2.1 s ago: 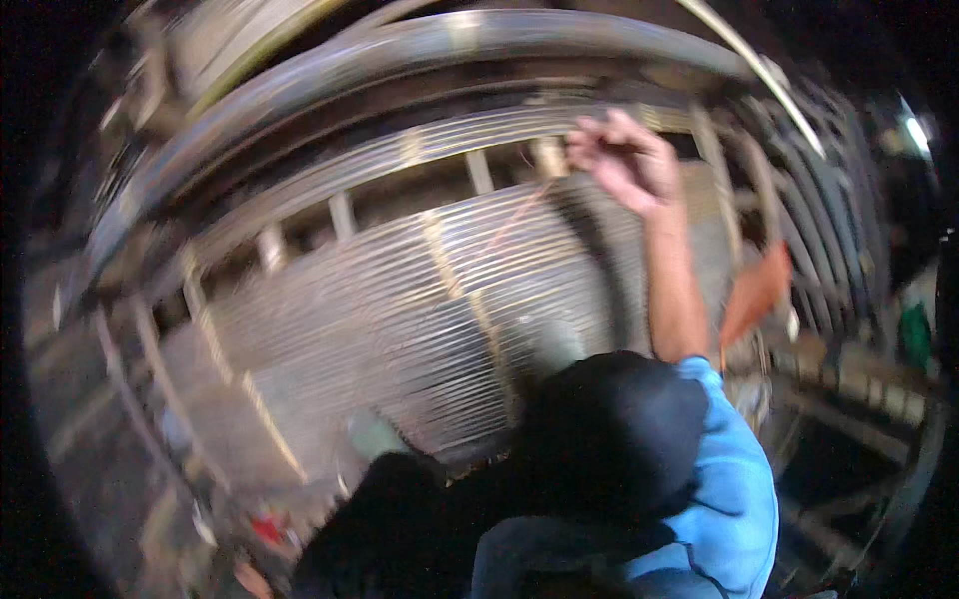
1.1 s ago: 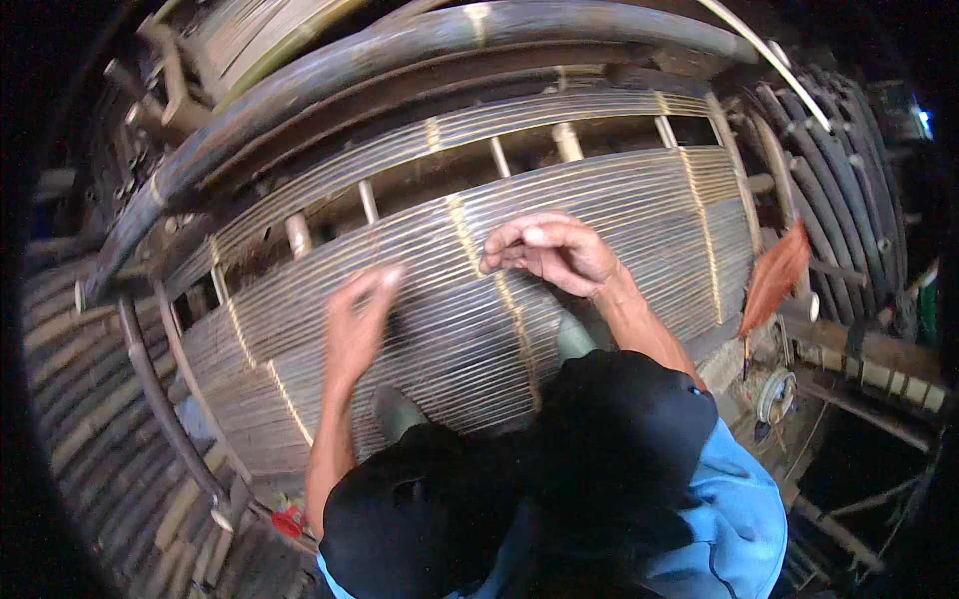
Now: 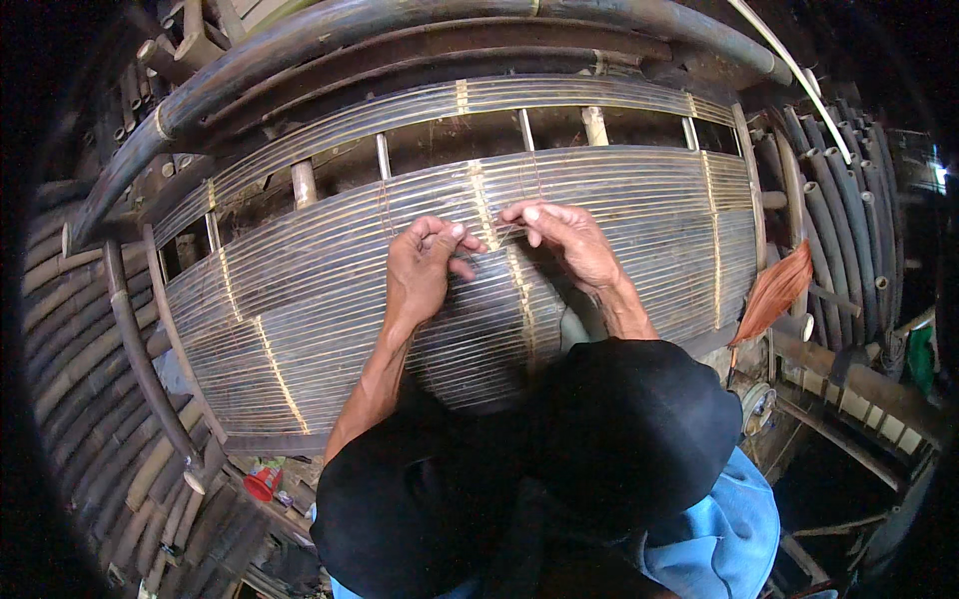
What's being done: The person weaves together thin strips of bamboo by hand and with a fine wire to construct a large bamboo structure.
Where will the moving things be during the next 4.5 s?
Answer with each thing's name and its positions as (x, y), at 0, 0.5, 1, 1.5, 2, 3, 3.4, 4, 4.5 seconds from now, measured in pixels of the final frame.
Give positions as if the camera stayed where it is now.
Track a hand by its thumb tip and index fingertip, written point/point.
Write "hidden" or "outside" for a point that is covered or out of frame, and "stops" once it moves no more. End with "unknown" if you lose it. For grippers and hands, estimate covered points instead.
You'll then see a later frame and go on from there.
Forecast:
thin orange binding wire: (491, 234) (492, 233) (495, 235) (485, 242) (474, 241) (482, 252) (310, 332) (282, 350) (275, 354)
left hand: (458, 224)/(465, 233) (479, 238)/(482, 244) (483, 239)/(495, 247) (484, 251)/(487, 247) (469, 231)/(472, 228) (478, 238)/(482, 237) (296, 327)/(303, 328) (278, 352)/(282, 353) (272, 354)/(272, 354)
right hand: (526, 211)/(515, 232) (500, 220)/(494, 219) (505, 223)/(503, 218) (486, 233)/(485, 233) (480, 255)/(484, 255) (491, 266)/(496, 258) (478, 220)/(481, 203) (223, 252)/(226, 242) (216, 261)/(212, 252)

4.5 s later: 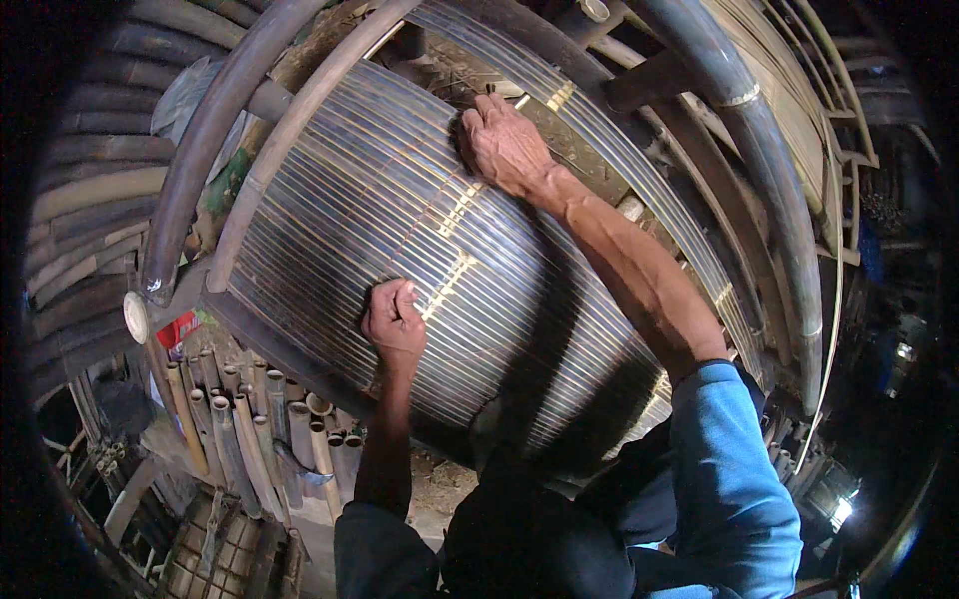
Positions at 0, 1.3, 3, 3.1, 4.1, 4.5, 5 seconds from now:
thin orange binding wire: (409, 288) (675, 464) (570, 337) (575, 337) (656, 309) (655, 312) (658, 322)
left hand: (404, 284)/(402, 282) (686, 467)/(663, 467) (572, 333)/(568, 328) (577, 334)/(572, 328) (658, 299)/(653, 291) (660, 302)/(653, 294) (667, 313)/(662, 312)
right hand: (471, 141)/(475, 125) (661, 330)/(655, 321) (624, 301)/(626, 292) (628, 300)/(630, 291) (668, 322)/(661, 318) (660, 330)/(656, 329) (659, 338)/(656, 335)

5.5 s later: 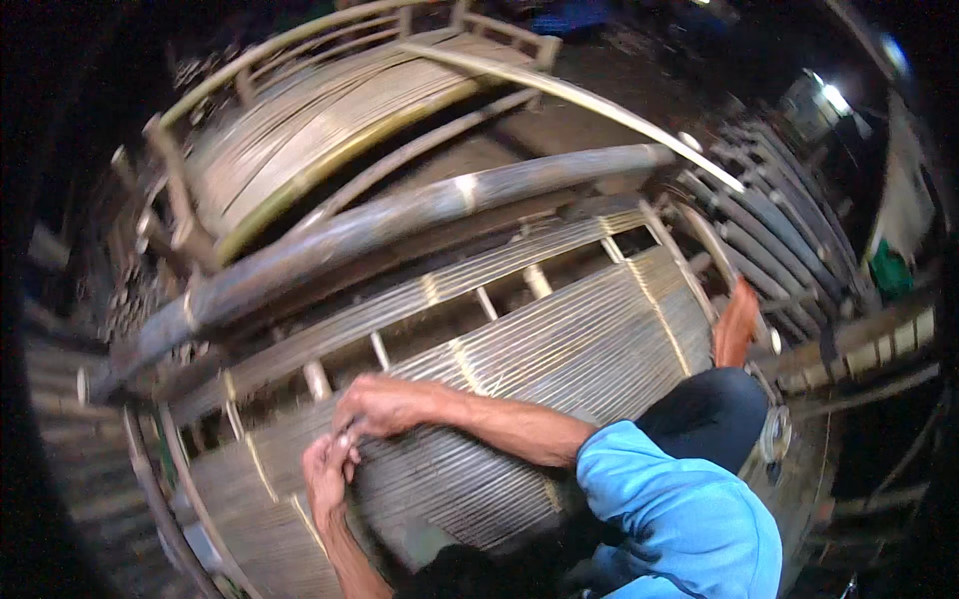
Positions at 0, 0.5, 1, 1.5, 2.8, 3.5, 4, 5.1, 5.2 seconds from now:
thin orange binding wire: (345, 434) (345, 421) (349, 395) (352, 397) (356, 403) (327, 426) (337, 420) (368, 378) (369, 377)
left hand: (350, 434)/(356, 429) (344, 423)/(350, 427) (346, 399)/(351, 393) (351, 402)/(347, 391) (358, 404)/(369, 401) (265, 453)/(301, 477) (306, 415)/(288, 394) (367, 383)/(358, 371) (368, 384)/(354, 371)
right hand: (357, 438)/(342, 430) (358, 421)/(359, 413) (350, 392)/(350, 401) (360, 398)/(367, 400) (361, 400)/(354, 395) (345, 419)/(340, 414) (347, 417)/(348, 405) (378, 373)/(383, 364) (378, 374)/(382, 366)

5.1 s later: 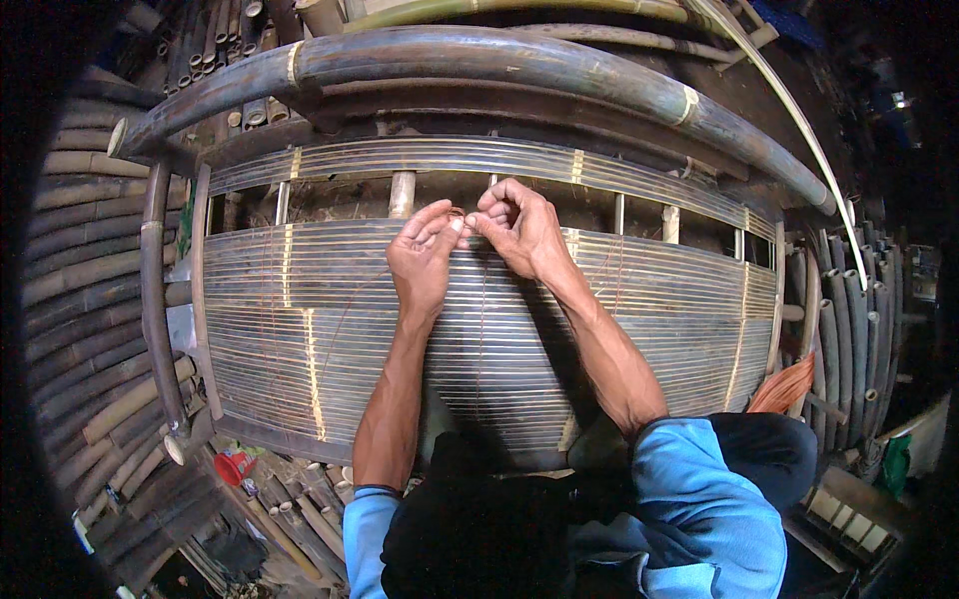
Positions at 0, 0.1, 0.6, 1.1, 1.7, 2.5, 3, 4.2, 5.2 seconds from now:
thin orange binding wire: (462, 217) (462, 217) (463, 223) (458, 219) (459, 225) (404, 268) (263, 365) hidden hidden
long thin bamboo strip: (524, 175) (524, 175) (524, 175) (524, 175) (524, 175) (524, 175) (524, 175) (473, 180) (507, 219)
left hand: (457, 222)/(451, 204) (458, 223)/(447, 203) (457, 229)/(443, 207) (449, 227)/(435, 206) (457, 239)/(459, 236) (325, 268)/(352, 312) (188, 414)/(214, 431) (382, 184)/(363, 168) (450, 262)/(427, 244)
right hand: (477, 217)/(487, 210) (476, 218)/(483, 211) (470, 225)/(474, 218) (468, 223)/(473, 214) (464, 220)/(462, 216) (429, 268)/(430, 259) (501, 214)/(501, 204) (543, 188)/(559, 183) (541, 212)/(548, 217)

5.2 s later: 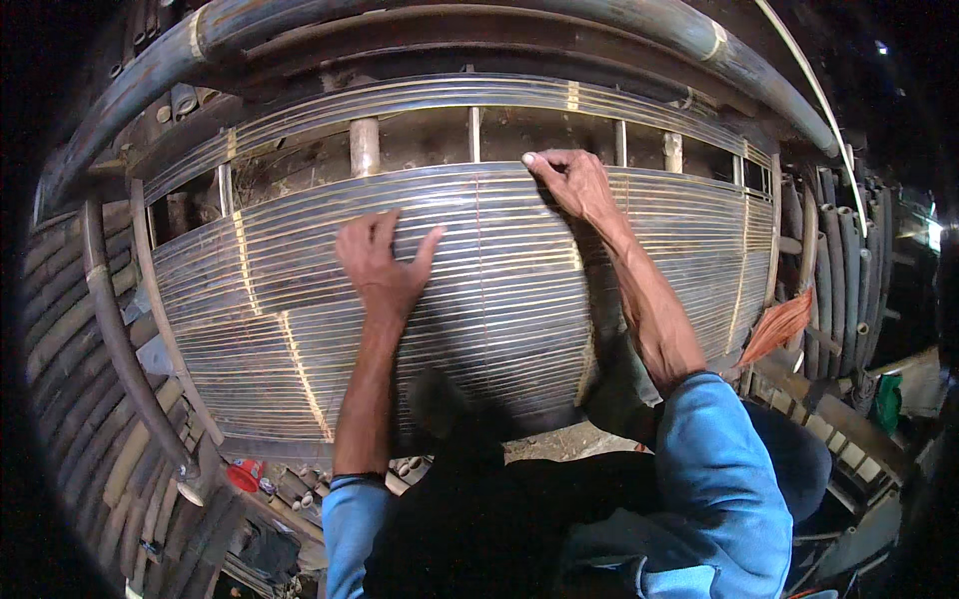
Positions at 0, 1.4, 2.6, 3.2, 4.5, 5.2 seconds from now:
thin orange binding wire: hidden (465, 157) (494, 159) (402, 223) (468, 173) (469, 171)
long thin bamboo strip: (491, 165) (491, 166) (478, 181) (478, 181) (501, 164) (501, 164)
left hand: (434, 228)/(404, 213) (442, 137)/(430, 134) (320, 267)/(304, 262) (183, 560)/(179, 562) (460, 184)/(446, 178) (438, 180)/(456, 200)
right hand: (533, 156)/(539, 159) (488, 138)/(481, 125) (587, 141)/(568, 141) (498, 158)/(487, 169) (505, 157)/(518, 162) (508, 158)/(521, 162)

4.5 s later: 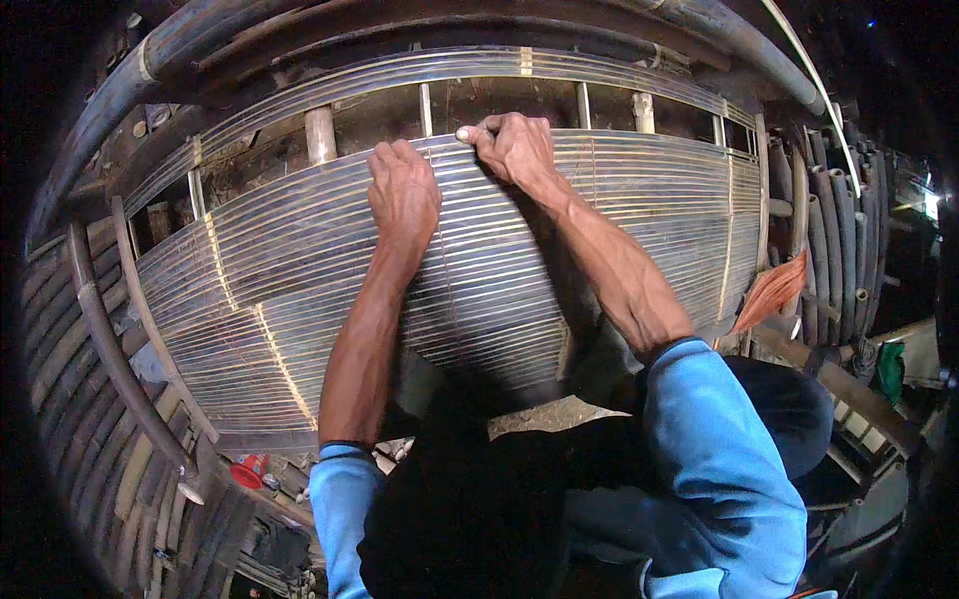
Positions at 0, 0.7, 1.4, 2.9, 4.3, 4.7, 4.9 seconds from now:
thin orange binding wire: (424, 150) (419, 147) (331, 194) hidden hidden hidden hidden
long thin bamboo strip: (457, 138) (458, 138) (446, 135) (367, 156) stops
thin orange binding wire: hidden hidden hidden (204, 232) (175, 231) (208, 193) (189, 214)
left hand: (417, 161)/(402, 157) (387, 159)/(409, 177) (261, 226)/(282, 266) (199, 228)/(188, 228) (150, 235)/(151, 221) (192, 188)/(186, 179) (162, 216)/(160, 205)
right hand: (461, 130)/(477, 135) (464, 131)/(481, 134) (388, 189)/(406, 169) (250, 199)/(277, 189) (217, 196)/(223, 176) (220, 182)/(229, 177) (210, 191)/(218, 186)

